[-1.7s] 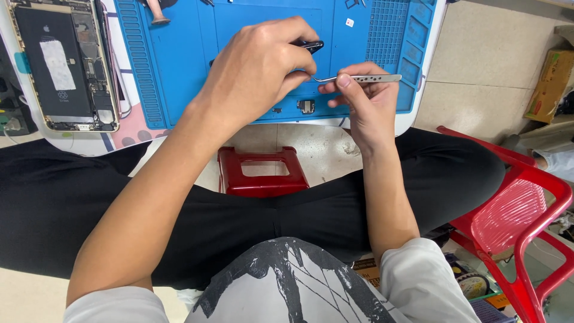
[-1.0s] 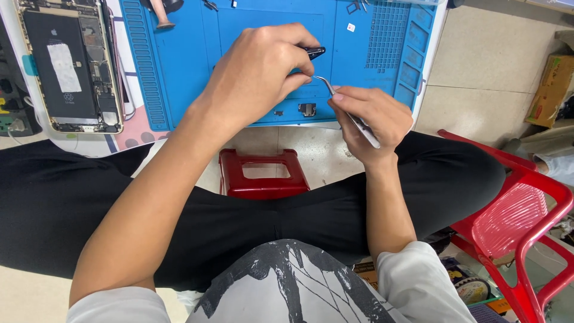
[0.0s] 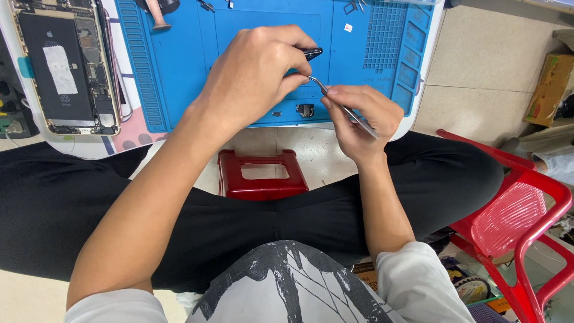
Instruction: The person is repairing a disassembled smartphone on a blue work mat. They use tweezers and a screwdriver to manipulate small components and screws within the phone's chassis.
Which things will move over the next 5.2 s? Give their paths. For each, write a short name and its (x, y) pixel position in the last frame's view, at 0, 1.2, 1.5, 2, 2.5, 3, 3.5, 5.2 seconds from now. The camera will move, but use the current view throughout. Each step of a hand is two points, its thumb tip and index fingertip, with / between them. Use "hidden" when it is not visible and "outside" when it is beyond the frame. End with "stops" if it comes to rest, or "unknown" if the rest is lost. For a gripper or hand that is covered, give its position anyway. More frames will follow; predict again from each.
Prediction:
curved metal tweezers: (346, 108) (337, 74) (336, 73) (336, 73) (334, 75) (332, 76) (335, 79) (378, 96)
left hand: (305, 76)/(306, 72) (287, 44)/(310, 38) (280, 49)/(310, 42) (281, 50)/(311, 44) (283, 51)/(311, 45) (282, 52)/(309, 48) (278, 51)/(308, 45) (278, 41)/(314, 28)
right hand: (322, 95)/(327, 95) (321, 71)/(322, 70) (319, 71)/(320, 71) (319, 71)/(319, 70) (319, 72)/(319, 71) (319, 72)/(320, 71) (324, 74)/(326, 73) outside

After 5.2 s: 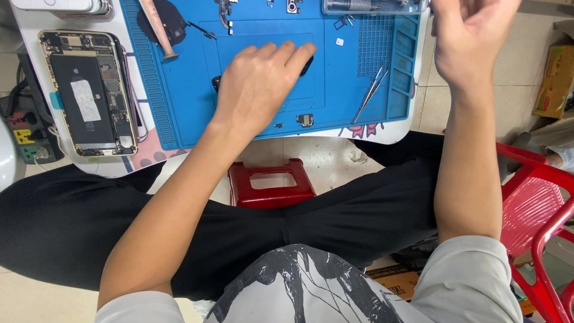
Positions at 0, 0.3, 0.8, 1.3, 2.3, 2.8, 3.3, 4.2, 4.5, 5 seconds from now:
silver screwdriver with gold cap: hidden (346, 64) (338, 59) (326, 57) (331, 54) (356, 42) (351, 45) stops
black smartphone with loose screen: (303, 66) (299, 65) (299, 65) (299, 67) (297, 68) (294, 67) (292, 70) stops
left hand: (272, 62)/(303, 49) (277, 61)/(303, 35) (276, 62)/(302, 38) (278, 61)/(300, 42) (275, 62)/(301, 38) (301, 84)/(296, 68) (305, 82)/(303, 73) (304, 76)/(302, 74) (304, 75)/(300, 75) (302, 74)/(298, 77)
right hand: outside (355, 50)/(354, 51) (324, 59)/(323, 63) (313, 57)/(314, 62) (320, 52)/(320, 58) (358, 33)/(348, 46) (353, 35)/(344, 48) stops

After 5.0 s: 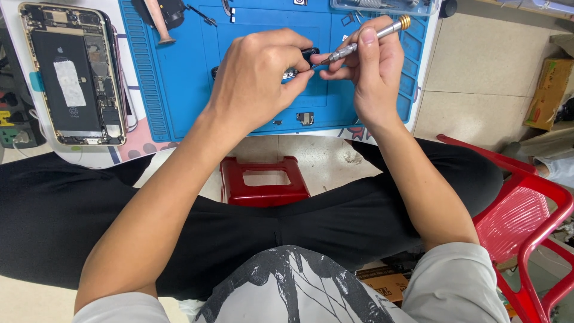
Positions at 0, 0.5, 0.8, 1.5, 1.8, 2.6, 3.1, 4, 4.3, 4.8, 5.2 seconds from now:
silver screwdriver with gold cap: (361, 42) (361, 43) (361, 42) (344, 55) (341, 55) (341, 56) (340, 57) (332, 51) (327, 51) hidden hidden
left hand: (310, 68)/(304, 71) (311, 67)/(305, 69) (309, 76)/(305, 64) (282, 62)/(302, 50) (282, 59)/(303, 51) (281, 58)/(306, 48) (286, 57)/(306, 50) (285, 52)/(299, 49) (285, 53)/(287, 55) (291, 51)/(288, 48) (291, 51)/(285, 50)
right hand: (366, 31)/(355, 43) (368, 31)/(354, 44) (366, 32)/(354, 42) (331, 52)/(329, 59) (328, 53)/(328, 60) (326, 54)/(326, 60) (324, 54)/(325, 60) (311, 49)/(323, 43) (325, 43)/(311, 39) (318, 34)/(309, 26) (309, 25)/(312, 17)

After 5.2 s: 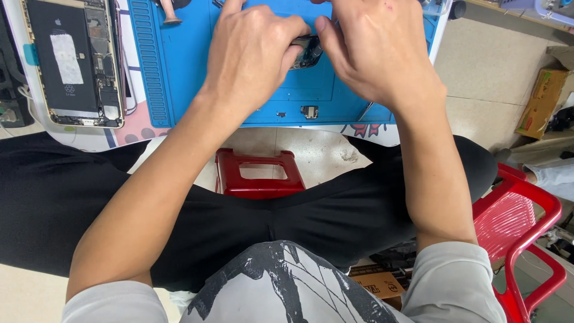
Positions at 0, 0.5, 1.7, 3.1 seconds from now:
right hand: (326, 16)/(329, 7) (328, 26)/(324, 12) (325, 30)/(322, 22) (360, 23)/(370, 31)

